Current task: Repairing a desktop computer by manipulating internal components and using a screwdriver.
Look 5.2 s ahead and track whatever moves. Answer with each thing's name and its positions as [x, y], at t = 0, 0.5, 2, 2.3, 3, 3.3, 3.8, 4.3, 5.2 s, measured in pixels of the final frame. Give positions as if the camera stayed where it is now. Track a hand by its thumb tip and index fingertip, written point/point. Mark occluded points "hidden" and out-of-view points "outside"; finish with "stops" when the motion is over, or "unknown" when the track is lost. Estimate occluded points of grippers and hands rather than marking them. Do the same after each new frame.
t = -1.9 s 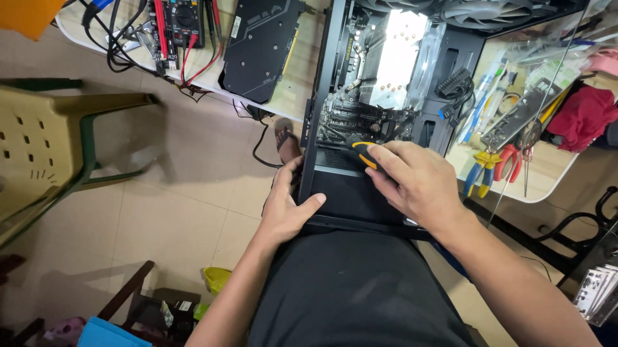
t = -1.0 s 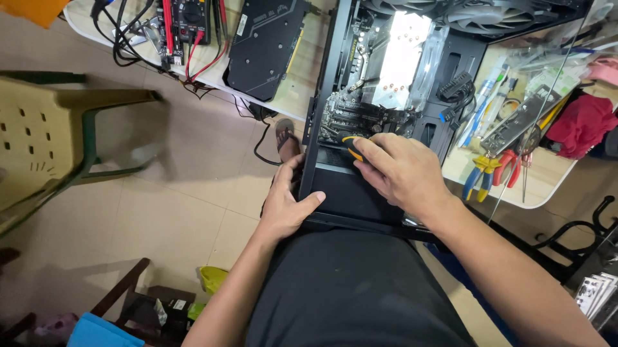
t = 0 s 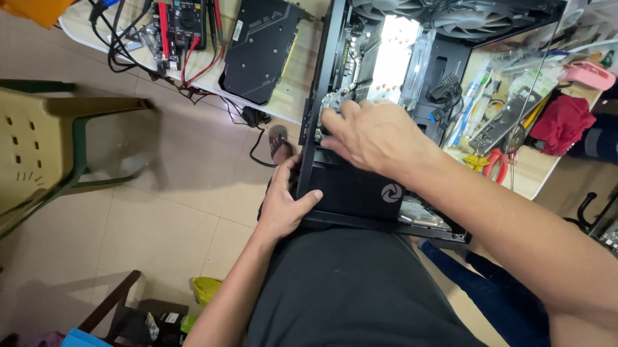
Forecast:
right hand: [332, 141]/[335, 122] [323, 142]/[333, 121] [319, 147]/[324, 122] [322, 142]/[327, 121] [320, 136]/[333, 117] [323, 133]/[332, 112] [326, 135]/[329, 117] [324, 134]/[343, 121] [328, 137]/[330, 120]

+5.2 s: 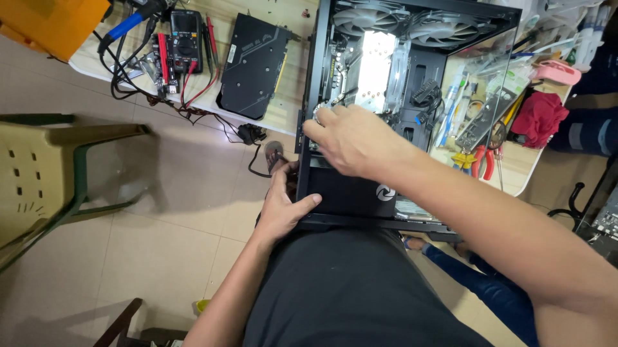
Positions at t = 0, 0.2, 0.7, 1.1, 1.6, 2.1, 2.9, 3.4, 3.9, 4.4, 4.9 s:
black and yellow screwdriver: hidden hidden [336, 137] [399, 154] [437, 171] [463, 180] [467, 198] [464, 201] [392, 227] [346, 224] [342, 221]
small metal screw: hidden hidden hidden hidden [349, 135] [379, 129] [397, 65] hidden hidden hidden hidden
black cable with small connector: hidden hidden hidden hidden hidden hidden hidden hidden [409, 154] [389, 162] [387, 163]
left hand: [323, 199]/[298, 164] [323, 199]/[298, 165] [324, 200]/[299, 165] [289, 176]/[281, 157] [339, 143]/[345, 130] [369, 123]/[375, 127] [395, 71]/[398, 69] [393, 76]/[398, 79] [360, 218]/[357, 221] [317, 221]/[316, 220] [315, 220]/[315, 217]
right hand: [321, 144]/[321, 128] [317, 140]/[336, 128] [335, 145]/[342, 127] [420, 167]/[420, 144] [486, 188]/[476, 170] [514, 211]/[515, 189] [510, 231]/[514, 212] [507, 234]/[516, 217] [441, 238]/[427, 216] [396, 152]/[401, 149] [392, 153]/[403, 163]

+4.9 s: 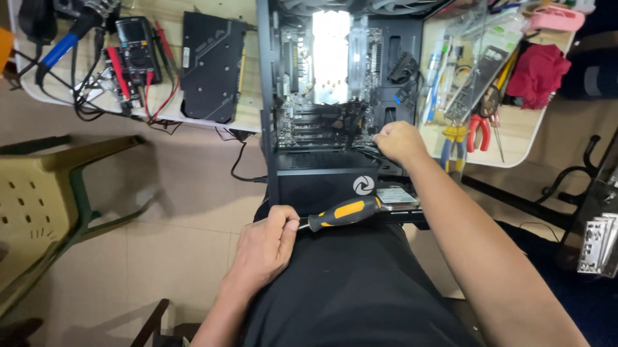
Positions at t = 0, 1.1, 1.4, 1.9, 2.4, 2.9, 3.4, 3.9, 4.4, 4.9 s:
black and yellow screwdriver: [321, 221] [320, 221] [321, 222] [322, 223] [324, 223] [324, 223] [324, 222] [326, 222] [339, 235] [363, 228]
left hand: [292, 224]/[292, 220] [292, 224]/[291, 224] [292, 224]/[292, 223] [293, 225]/[293, 224] [294, 225]/[294, 224] [295, 224]/[294, 224] [294, 224]/[294, 223] [297, 224]/[296, 223] [302, 222]/[305, 223] [268, 205]/[275, 206]
right hand: [376, 136]/[387, 146] [382, 149]/[383, 156] [377, 147]/[345, 138] [372, 158]/[379, 156] [372, 143]/[383, 156] [370, 144]/[381, 151] [369, 142]/[381, 150] [370, 138]/[381, 148] [373, 249]/[359, 218] [399, 248]/[394, 219]

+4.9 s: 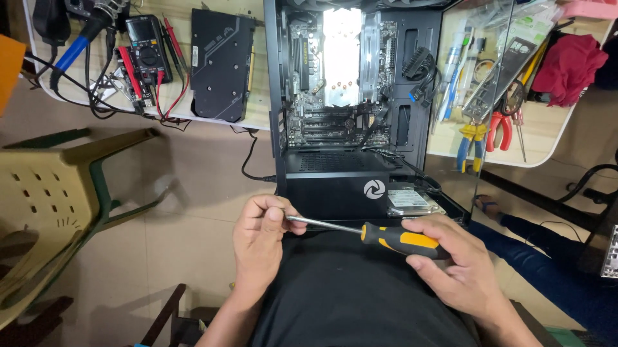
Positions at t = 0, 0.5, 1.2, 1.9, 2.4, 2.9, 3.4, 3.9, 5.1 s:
black and yellow screwdriver: [373, 234] [378, 234] [393, 234] [412, 235] [448, 217] [482, 192] [430, 172] [409, 162] hidden
small metal screw: [284, 216] [287, 217] [300, 206] [321, 202] hidden hidden hidden hidden hidden
left hand: [276, 209]/[283, 209] [280, 215]/[286, 214] [294, 201]/[300, 202] [321, 199]/[320, 203] [342, 159]/[366, 152] [378, 129]/[379, 111] [365, 165]/[351, 162] [364, 170]/[350, 160] [364, 172]/[350, 164]
right hand: [410, 256]/[405, 225] [416, 251]/[408, 222] [429, 258]/[429, 228] [442, 262]/[450, 235] [483, 252]/[488, 220] [515, 228]/[538, 205] [433, 186]/[438, 168] [410, 174]/[413, 158] [375, 172]/[376, 150]

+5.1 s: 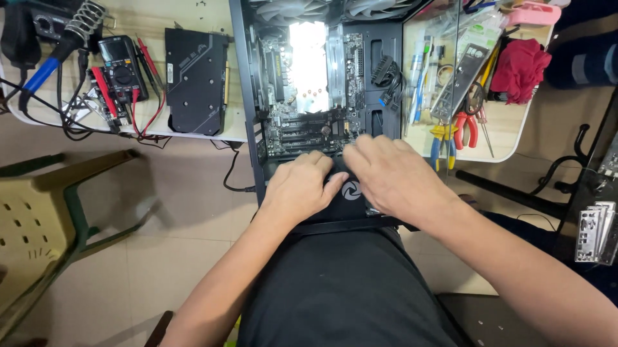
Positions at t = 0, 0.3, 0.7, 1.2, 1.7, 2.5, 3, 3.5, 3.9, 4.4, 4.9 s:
black and yellow screwdriver: hidden hidden hidden hidden hidden hidden hidden hidden hidden [530, 181] [504, 135]
left hand: [343, 176]/[329, 170] [342, 176]/[328, 170] [341, 176]/[329, 169] [339, 177]/[329, 169] [337, 178]/[328, 171] [340, 176]/[330, 169] [339, 174]/[330, 171] [337, 171]/[329, 171] [338, 170]/[328, 172] [325, 164]/[327, 160] [299, 152]/[306, 145]
right hand: [352, 175]/[351, 154] [349, 172]/[354, 151] [342, 175]/[349, 159] [343, 171]/[351, 148] [343, 175]/[341, 155] [349, 174]/[350, 158] [345, 174]/[347, 158] [347, 172]/[349, 155] [345, 173]/[353, 159] [539, 196]/[544, 169] [505, 147]/[520, 136]

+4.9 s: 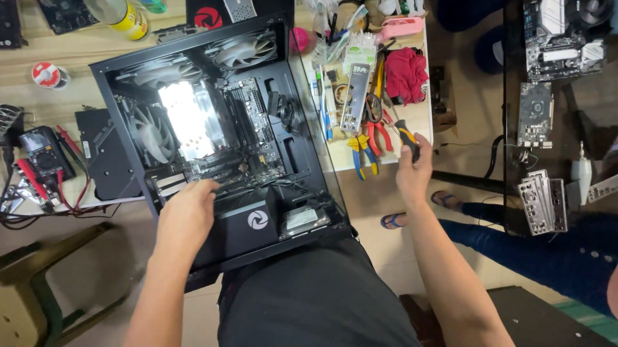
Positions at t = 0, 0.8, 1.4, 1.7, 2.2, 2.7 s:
black and yellow screwdriver: [407, 137] [394, 139] [379, 138] stops
black cable with small connector: [275, 183] [275, 183] [275, 183] [257, 178] [238, 177] [270, 181]
left hand: [210, 197]/[216, 189] [202, 193]/[206, 188] [206, 186]/[220, 175] [215, 184]/[221, 174] [194, 183]/[196, 172] [160, 255]/[153, 243]
right hand: [408, 147]/[419, 135] [394, 152]/[406, 133] [322, 166]/[316, 165] [250, 179]/[240, 171] [225, 184]/[224, 179] [241, 187]/[244, 182]

